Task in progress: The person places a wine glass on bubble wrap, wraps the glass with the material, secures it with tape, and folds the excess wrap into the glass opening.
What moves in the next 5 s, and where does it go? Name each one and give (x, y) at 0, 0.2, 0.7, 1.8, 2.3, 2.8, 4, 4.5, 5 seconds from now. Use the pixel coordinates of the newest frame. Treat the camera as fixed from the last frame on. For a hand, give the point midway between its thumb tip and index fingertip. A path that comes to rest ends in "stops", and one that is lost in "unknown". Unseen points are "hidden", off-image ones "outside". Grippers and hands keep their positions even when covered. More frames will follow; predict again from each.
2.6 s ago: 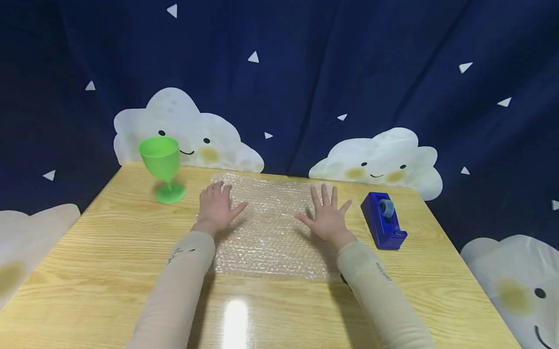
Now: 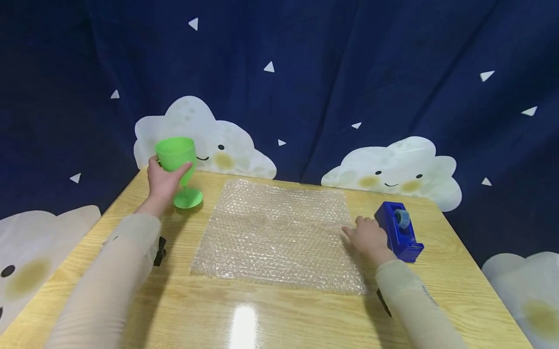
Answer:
green plastic wine glass: (180, 168) (182, 166) (189, 165) (265, 184) (293, 204) (311, 216) (320, 229) stops
left hand: (176, 157) (178, 155) (185, 152) (263, 168) (293, 189) (313, 204) (315, 214) (307, 210) (310, 213)
right hand: (353, 226) (357, 240) (352, 250) (348, 244) stops

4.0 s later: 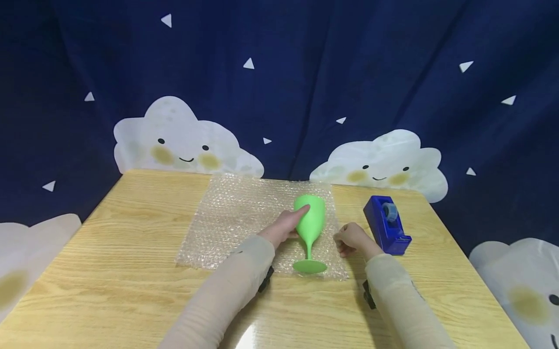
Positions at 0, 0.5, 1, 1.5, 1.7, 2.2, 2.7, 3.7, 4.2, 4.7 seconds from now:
green plastic wine glass: (309, 226) (307, 227) (305, 226) (303, 226) (302, 226) (301, 226) stops
left hand: (304, 211) (295, 207) (298, 211) (298, 212) (296, 211) (295, 212) (294, 211) (291, 212) (293, 211) (295, 208)
right hand: (341, 240) (339, 239) (339, 239) (339, 235) (336, 231) (334, 219) (328, 214) (313, 211) stops

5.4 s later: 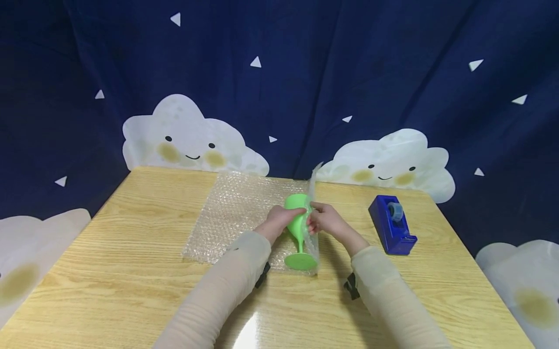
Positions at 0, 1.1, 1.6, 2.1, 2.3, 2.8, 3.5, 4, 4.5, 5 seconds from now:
left hand: (298, 212) (290, 210) (287, 209) (290, 210) (289, 211) (288, 211) (287, 209) (284, 210) (284, 211) (281, 207)
right hand: (314, 209) (320, 211) (314, 210) (309, 211) (307, 211) (305, 211) (301, 214) stops

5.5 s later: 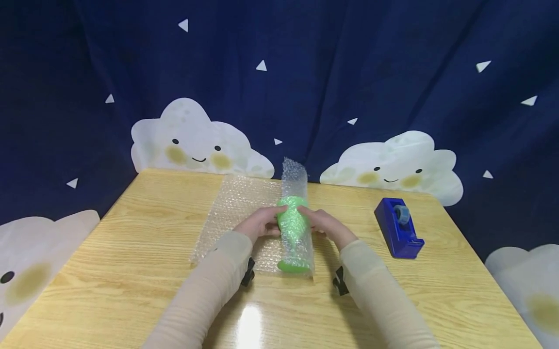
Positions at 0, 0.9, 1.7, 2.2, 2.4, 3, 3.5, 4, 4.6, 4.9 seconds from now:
left hand: (291, 211) (286, 213) (283, 204) (285, 212) (288, 213) (284, 214) (279, 214) stops
right hand: (304, 215) (300, 218) (301, 216) (302, 215) (304, 214) (300, 216) (296, 217) stops

